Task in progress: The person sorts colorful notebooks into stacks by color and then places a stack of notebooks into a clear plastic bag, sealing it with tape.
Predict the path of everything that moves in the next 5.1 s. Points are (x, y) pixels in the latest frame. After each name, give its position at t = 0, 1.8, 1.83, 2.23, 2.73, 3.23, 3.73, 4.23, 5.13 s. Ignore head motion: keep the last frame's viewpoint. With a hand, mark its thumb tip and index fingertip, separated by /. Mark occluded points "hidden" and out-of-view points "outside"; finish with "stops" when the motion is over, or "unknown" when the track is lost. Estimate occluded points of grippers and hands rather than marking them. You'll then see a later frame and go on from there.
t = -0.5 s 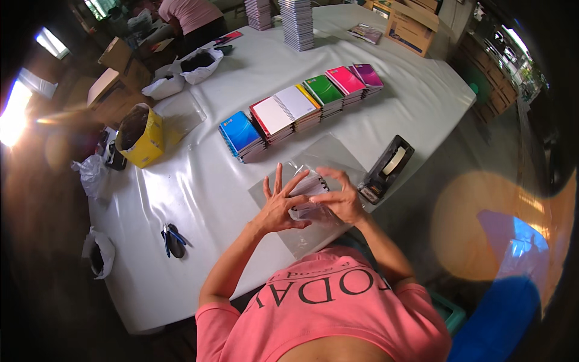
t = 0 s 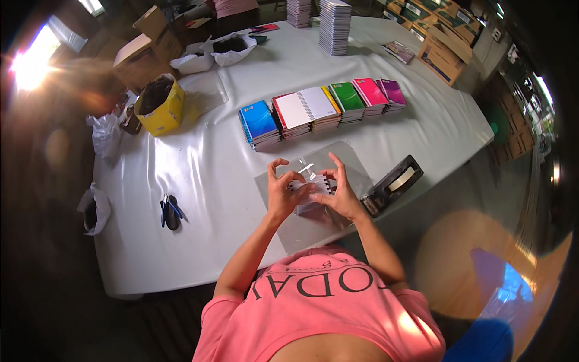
left hand: (312, 186)/(301, 176) (313, 183)/(311, 180) (313, 183)/(310, 180) (311, 185)/(301, 156) (308, 209)/(299, 164) (303, 213)/(317, 203) (307, 211)/(322, 204) (310, 212)/(314, 191) (315, 216)/(329, 204)
right hand: (311, 200)/(330, 156) (320, 189)/(318, 176) (320, 188)/(317, 176) (316, 183)/(316, 178) (322, 188)/(319, 184) (391, 198)/(389, 202) (387, 200)/(389, 197) (338, 209)/(336, 208) (341, 212)/(330, 215)

